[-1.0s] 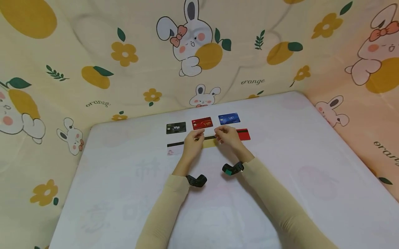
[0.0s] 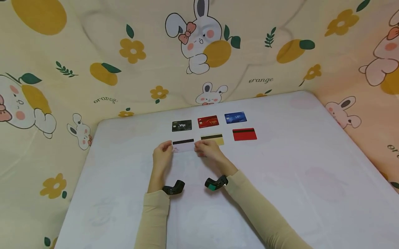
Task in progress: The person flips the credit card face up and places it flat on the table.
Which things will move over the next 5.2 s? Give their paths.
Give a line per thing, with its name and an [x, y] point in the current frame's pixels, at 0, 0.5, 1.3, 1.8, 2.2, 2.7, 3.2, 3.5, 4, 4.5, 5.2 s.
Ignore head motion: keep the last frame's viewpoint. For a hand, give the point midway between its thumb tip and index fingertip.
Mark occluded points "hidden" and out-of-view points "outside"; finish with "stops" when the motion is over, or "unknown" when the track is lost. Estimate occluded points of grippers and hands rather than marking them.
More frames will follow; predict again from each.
pale pink floral card: [183, 145] [183, 146] [183, 145] [183, 143] [185, 141] [184, 142] [186, 142] stops
left hand: [175, 144] [175, 146] [177, 146] [176, 143] [178, 142] [186, 144] [189, 144] [191, 143] [193, 142] [195, 142] [185, 138]

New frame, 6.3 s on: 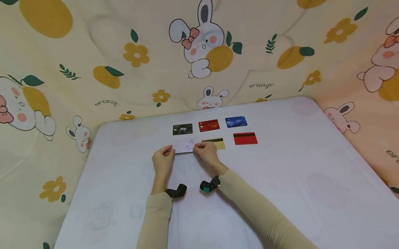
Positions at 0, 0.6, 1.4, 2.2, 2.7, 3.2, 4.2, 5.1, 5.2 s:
left hand: [177, 147] [177, 149] [177, 148] [198, 141] [206, 142] [208, 143] [207, 145] [207, 141] [207, 140]
right hand: [198, 147] [198, 148] [204, 146] [228, 136] [229, 136] [230, 137] [230, 136] [228, 139] [227, 140]

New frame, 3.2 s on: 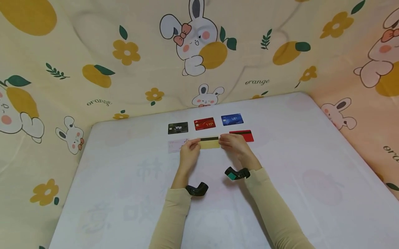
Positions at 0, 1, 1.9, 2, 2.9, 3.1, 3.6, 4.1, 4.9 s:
left hand: [203, 142] [203, 144] [202, 140] [203, 139] [208, 141] [209, 141] [210, 143] [211, 141] [215, 139]
right hand: [225, 135] [226, 135] [224, 138] [223, 139] [221, 138] [221, 138] [221, 136] [219, 137] [211, 143]

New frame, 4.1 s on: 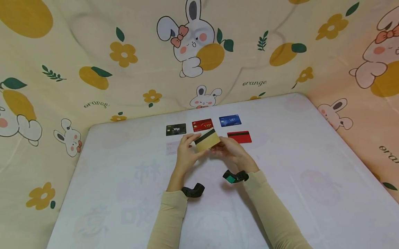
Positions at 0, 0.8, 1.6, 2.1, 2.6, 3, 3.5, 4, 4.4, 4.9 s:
left hand: [209, 142] [213, 140] [210, 137] [203, 135] [203, 136] [202, 138] [200, 139] [201, 142] stops
right hand: [217, 138] [209, 144] [211, 142] [216, 140] [220, 137] [222, 137] [221, 138] [221, 139] stops

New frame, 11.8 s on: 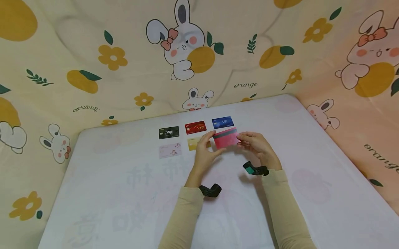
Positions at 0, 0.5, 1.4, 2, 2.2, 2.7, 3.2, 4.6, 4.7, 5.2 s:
left hand: [224, 139] [225, 140] [224, 137] [227, 137] [226, 136] [224, 134] [225, 132] [219, 131] [218, 132] [218, 135]
right hand: [241, 136] [240, 136] [232, 127] [226, 130] [227, 130] [225, 141] [225, 139] [231, 132] [231, 132] [235, 134]

